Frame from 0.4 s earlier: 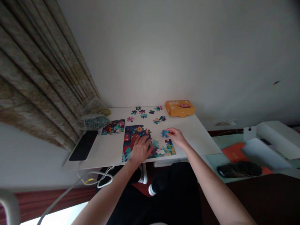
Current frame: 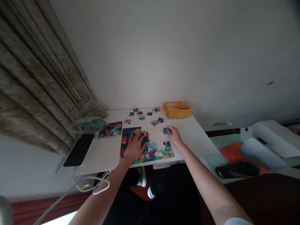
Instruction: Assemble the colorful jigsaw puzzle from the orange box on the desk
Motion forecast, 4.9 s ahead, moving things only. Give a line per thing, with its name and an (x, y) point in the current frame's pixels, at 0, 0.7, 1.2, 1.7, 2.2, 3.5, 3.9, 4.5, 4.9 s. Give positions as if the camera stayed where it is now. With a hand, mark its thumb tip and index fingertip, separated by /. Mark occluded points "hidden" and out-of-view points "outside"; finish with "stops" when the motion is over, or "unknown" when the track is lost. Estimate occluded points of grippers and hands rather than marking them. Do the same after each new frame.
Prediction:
teal and coral jigsaw piece: (154, 122) (154, 122) (155, 123) (155, 127) (151, 129) (155, 130) stops
pink and navy jigsaw piece: (158, 109) (158, 109) (158, 109) (158, 109) (158, 109) hidden hidden (158, 116) (158, 116)
left hand: (146, 143)/(145, 136) (141, 131)/(141, 128) (155, 126)/(154, 120) (155, 130)/(154, 124) (149, 132)/(151, 129) (152, 133)/(154, 129) (152, 133)/(154, 129) (152, 133)/(153, 130) (150, 132)/(150, 132)

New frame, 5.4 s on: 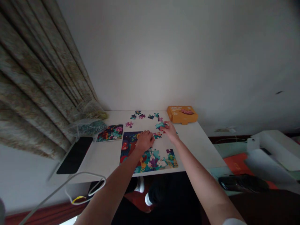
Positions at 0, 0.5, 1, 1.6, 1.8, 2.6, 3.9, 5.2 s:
turquoise and white jigsaw piece: (160, 126) (172, 141) (176, 139) (170, 140) (166, 150) (161, 151) hidden hidden
left hand: (152, 137)/(153, 138) (151, 137)/(152, 136) (157, 153)/(159, 150) (161, 172)/(163, 162) (160, 172)/(162, 163) (160, 171)/(162, 162) (164, 161)/(167, 153) (165, 164)/(166, 153)
right hand: (160, 127)/(163, 124) (173, 141)/(175, 137) (178, 140)/(179, 137) (171, 142)/(171, 138) (165, 149)/(163, 145) (163, 152)/(159, 150) (168, 160)/(164, 157) (159, 122)/(158, 118)

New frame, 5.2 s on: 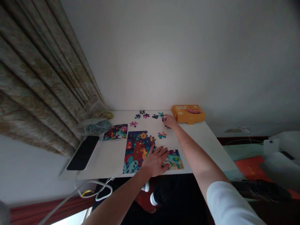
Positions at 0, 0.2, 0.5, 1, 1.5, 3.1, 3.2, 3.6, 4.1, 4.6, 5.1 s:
pink and navy jigsaw piece: (164, 119) (165, 118) (167, 120) (185, 145) (181, 142) (180, 138) stops
purple and magenta jigsaw piece: (146, 116) (146, 116) (146, 116) (146, 116) (146, 116) (146, 116) (146, 116) (148, 117) (169, 128) (174, 152) (175, 155)
left hand: (170, 165)/(171, 153) (170, 165)/(170, 153) (170, 164)/(170, 153) (169, 163)/(171, 153) (169, 163)/(171, 153) (147, 117)/(145, 114) unknown
right hand: (164, 121)/(163, 117) (163, 121)/(164, 117) (165, 119)/(169, 117) (185, 145)/(188, 144) (180, 142)/(180, 139) (180, 141)/(179, 138) (180, 141)/(179, 138) (181, 141)/(179, 138) (183, 139)/(182, 138) (175, 157)/(173, 152) (177, 158)/(173, 154)

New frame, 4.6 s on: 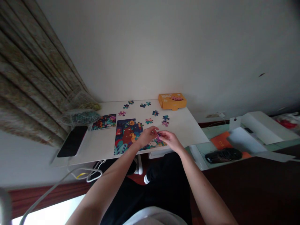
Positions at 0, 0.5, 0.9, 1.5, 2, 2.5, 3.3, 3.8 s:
left hand: (157, 136)/(159, 131) (156, 136)/(160, 129) (157, 135)/(160, 130) (161, 144)/(162, 139) (162, 145)/(162, 138) (163, 146)/(163, 138) (148, 124)/(150, 118) (149, 122)/(151, 118)
right hand: (159, 137)/(158, 134) (161, 137)/(157, 134) (159, 137)/(157, 136) (159, 127)/(160, 125) (158, 128)/(157, 126) (160, 129)/(158, 128) (160, 134)/(157, 132) (160, 134)/(157, 132)

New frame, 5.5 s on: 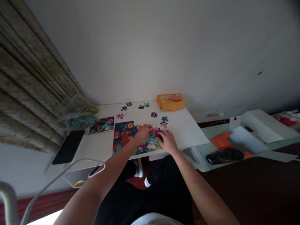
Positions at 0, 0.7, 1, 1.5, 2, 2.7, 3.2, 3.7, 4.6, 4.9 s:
pink and navy jigsaw piece: (164, 124) (164, 124) (164, 124) (165, 124) (159, 120) (157, 124) stops
pink jigsaw piece: (120, 116) (120, 116) (120, 116) (120, 116) (120, 116) (120, 116) (120, 116) (120, 116) (120, 116) (126, 114)
left hand: (153, 132)/(155, 132) (153, 142)/(156, 136) (153, 141)/(154, 135) (153, 141)/(154, 135) (153, 142)/(154, 136) (152, 141)/(154, 135) (152, 141)/(154, 135) (152, 142)/(154, 135) (123, 116)/(119, 114) (129, 114)/(126, 108)
right hand: (157, 137)/(156, 134) (157, 136)/(156, 133) (164, 128)/(164, 125) (163, 126)/(165, 121) (157, 123)/(158, 121) (154, 124)/(154, 122) (155, 124)/(155, 123) (155, 134)/(153, 129) stops

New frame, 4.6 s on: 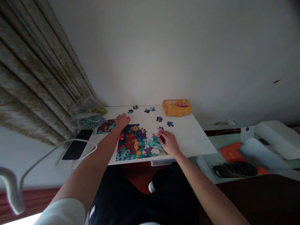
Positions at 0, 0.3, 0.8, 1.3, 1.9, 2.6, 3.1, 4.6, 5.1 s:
pink jigsaw piece: (127, 118) (132, 117) (156, 127) (156, 129) (156, 132) stops
dark blue patterned jigsaw piece: (159, 119) (159, 119) (159, 119) (159, 119) (159, 119) (159, 119) (160, 119) (154, 124) (154, 125)
left hand: (129, 118)/(126, 116) (135, 117)/(132, 111) (154, 127)/(158, 126) (156, 128)/(158, 127) (157, 133)/(159, 131) (135, 148)/(136, 139) (133, 147)/(136, 140) stops
right hand: (159, 139)/(158, 133) (159, 139)/(158, 134) (160, 138)/(158, 134) (160, 139)/(158, 134) (160, 139)/(159, 133) (161, 137)/(160, 132) (161, 122)/(159, 116) (155, 126)/(154, 122) (155, 126)/(154, 124)

